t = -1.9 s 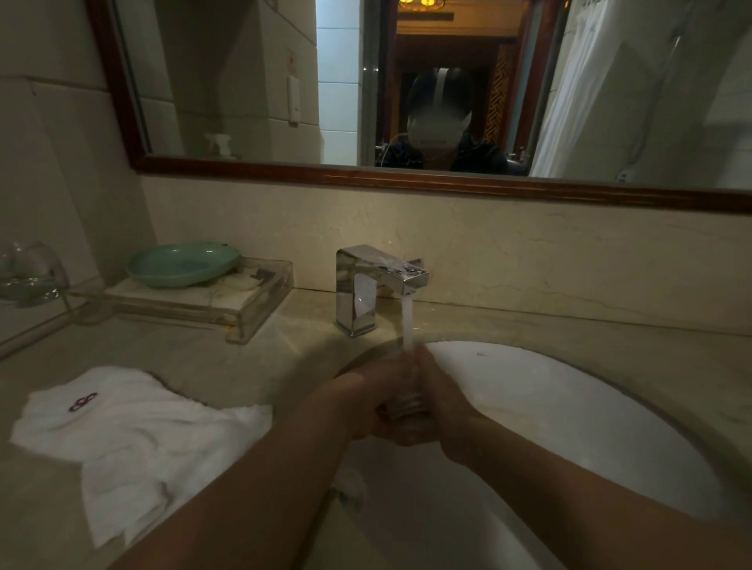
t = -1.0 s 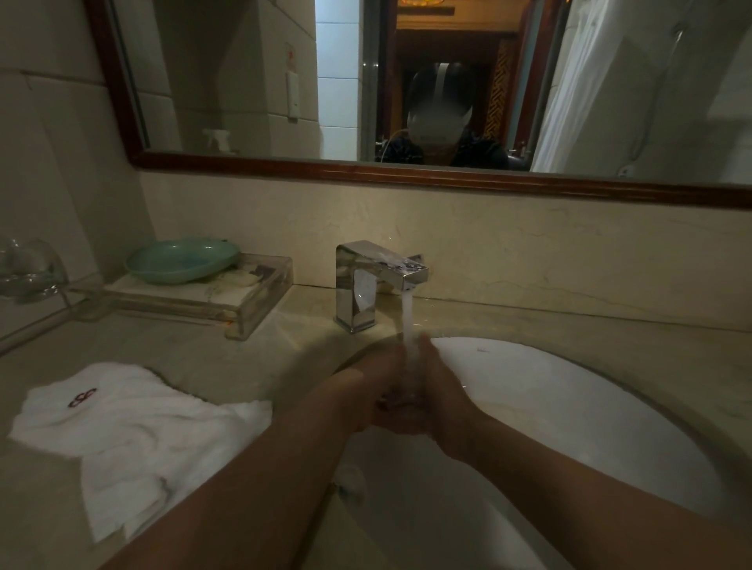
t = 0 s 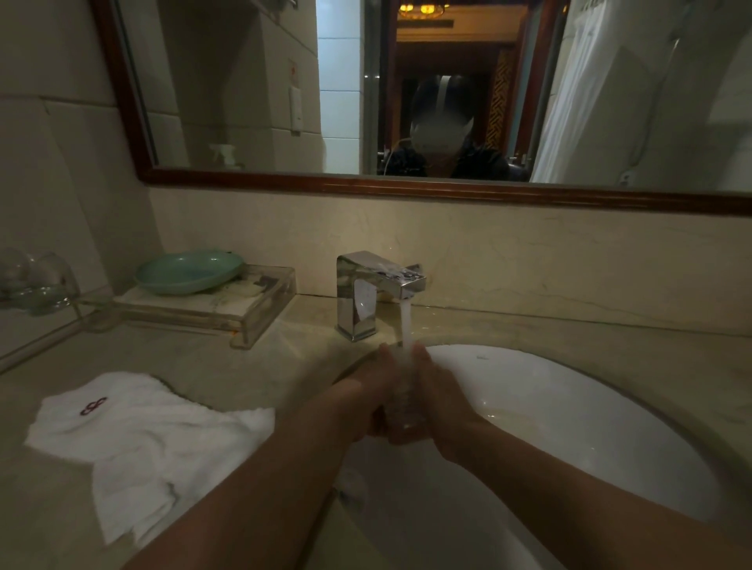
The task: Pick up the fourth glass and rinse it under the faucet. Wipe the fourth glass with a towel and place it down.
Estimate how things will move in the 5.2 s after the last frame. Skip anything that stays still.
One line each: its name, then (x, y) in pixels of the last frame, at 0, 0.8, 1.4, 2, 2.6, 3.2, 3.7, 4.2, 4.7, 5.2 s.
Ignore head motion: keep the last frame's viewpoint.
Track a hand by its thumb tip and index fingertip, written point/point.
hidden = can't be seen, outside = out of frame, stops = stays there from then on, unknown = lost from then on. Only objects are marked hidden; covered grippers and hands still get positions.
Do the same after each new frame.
small clear drinking glass: (404, 397) (403, 389) (411, 386) (435, 391) (443, 389) (422, 378) (192, 369) (108, 371) (130, 288) (141, 317)
white hand towel with red logo: (148, 449) (148, 449) (148, 449) (148, 449) (148, 449) (148, 449) (193, 461) (217, 446) (206, 383) (184, 393)
left hand: (403, 342)/(415, 378) (438, 372)/(427, 394) (429, 407)/(415, 370) (427, 430)/(436, 366) (411, 389)/(465, 360) (428, 414)/(433, 335) (232, 367)/(199, 313) (160, 371)/(114, 323) (145, 272)/(126, 252) (150, 281)/(177, 298)
right hand: (418, 343)/(392, 369) (404, 369)/(421, 362) (416, 324)/(416, 268) (458, 386)/(442, 410) (455, 401)/(434, 416) (427, 398)/(422, 404) (204, 527)/(227, 435) (208, 380)/(214, 372) (185, 223)/(156, 208) (150, 283)/(150, 232)

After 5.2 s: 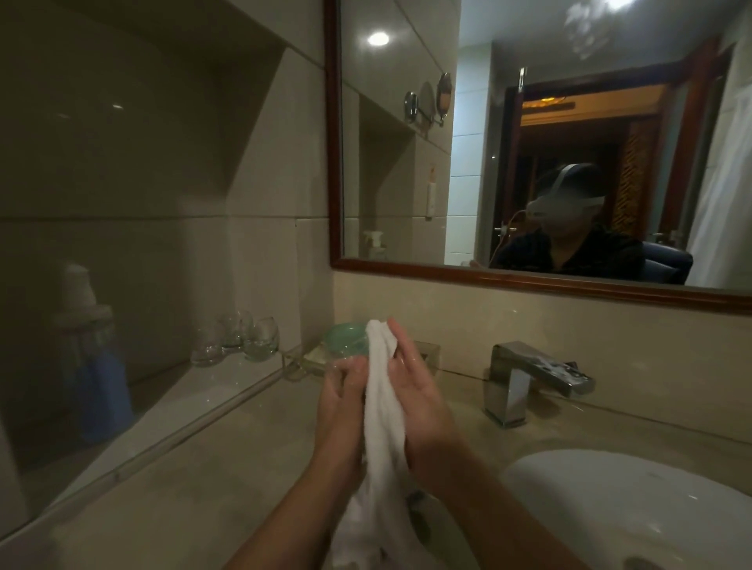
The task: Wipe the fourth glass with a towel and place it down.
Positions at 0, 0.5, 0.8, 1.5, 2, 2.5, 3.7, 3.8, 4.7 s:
small clear drinking glass: (356, 383) (367, 381) (373, 380) (384, 385) (389, 416) (385, 409) (407, 392) (409, 389) (377, 393)
white hand towel with red logo: (382, 452) (376, 471) (378, 469) (380, 479) (392, 484) (379, 488) (403, 485) stops
left hand: (370, 358)/(375, 370) (358, 331)/(376, 360) (354, 336)/(373, 357) (371, 332)/(382, 391) (364, 340)/(378, 395) (366, 342)/(375, 396) (439, 395)/(408, 365) (441, 403)/(420, 379) (411, 418)/(386, 359)
right hand: (382, 363)/(381, 324) (373, 372)/(377, 337) (382, 368)/(375, 343) (399, 375)/(389, 351) (419, 380)/(387, 392) (410, 377)/(387, 377) unknown

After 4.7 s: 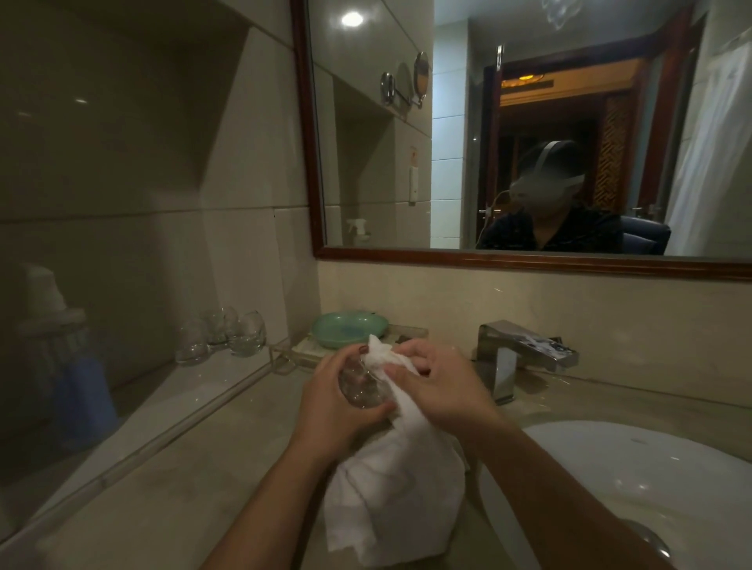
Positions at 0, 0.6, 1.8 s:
small clear drinking glass: (365, 380) (372, 400) (353, 393)
white hand towel with red logo: (397, 470) (389, 492) (383, 493)
left hand: (400, 402)/(373, 345) (379, 425)/(391, 366) (355, 352)/(367, 364)
right hand: (388, 366)/(387, 357) (391, 455)/(351, 401) (371, 413)/(342, 391)

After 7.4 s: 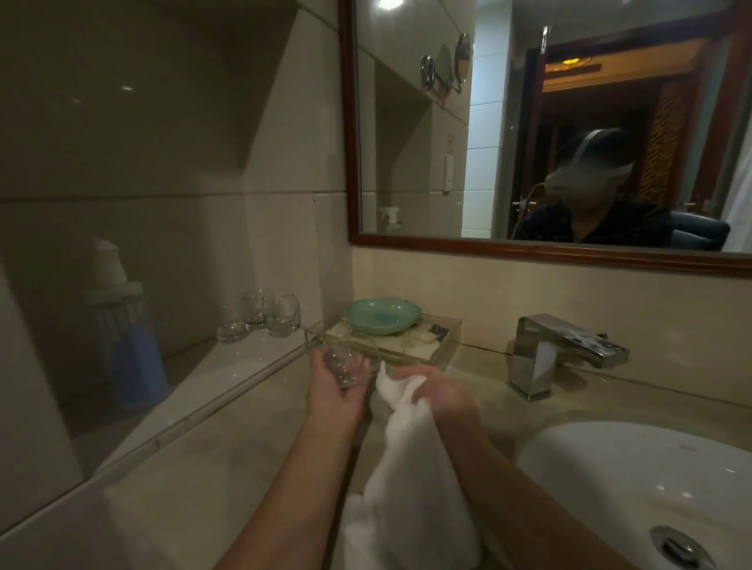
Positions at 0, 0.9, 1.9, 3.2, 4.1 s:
small clear drinking glass: (345, 363) (306, 343) (262, 328) (252, 317) (251, 316)
white hand towel with red logo: (411, 482) (375, 431) stops
left hand: (340, 347)/(350, 344) (306, 347)/(329, 351) (285, 322)/(249, 312) (270, 335)/(237, 319) (271, 336)/(229, 324)
right hand: (413, 387)/(389, 389) (291, 361)/(310, 346) (290, 418)/(291, 420) (291, 412)/(294, 425) (294, 415)/(298, 429)

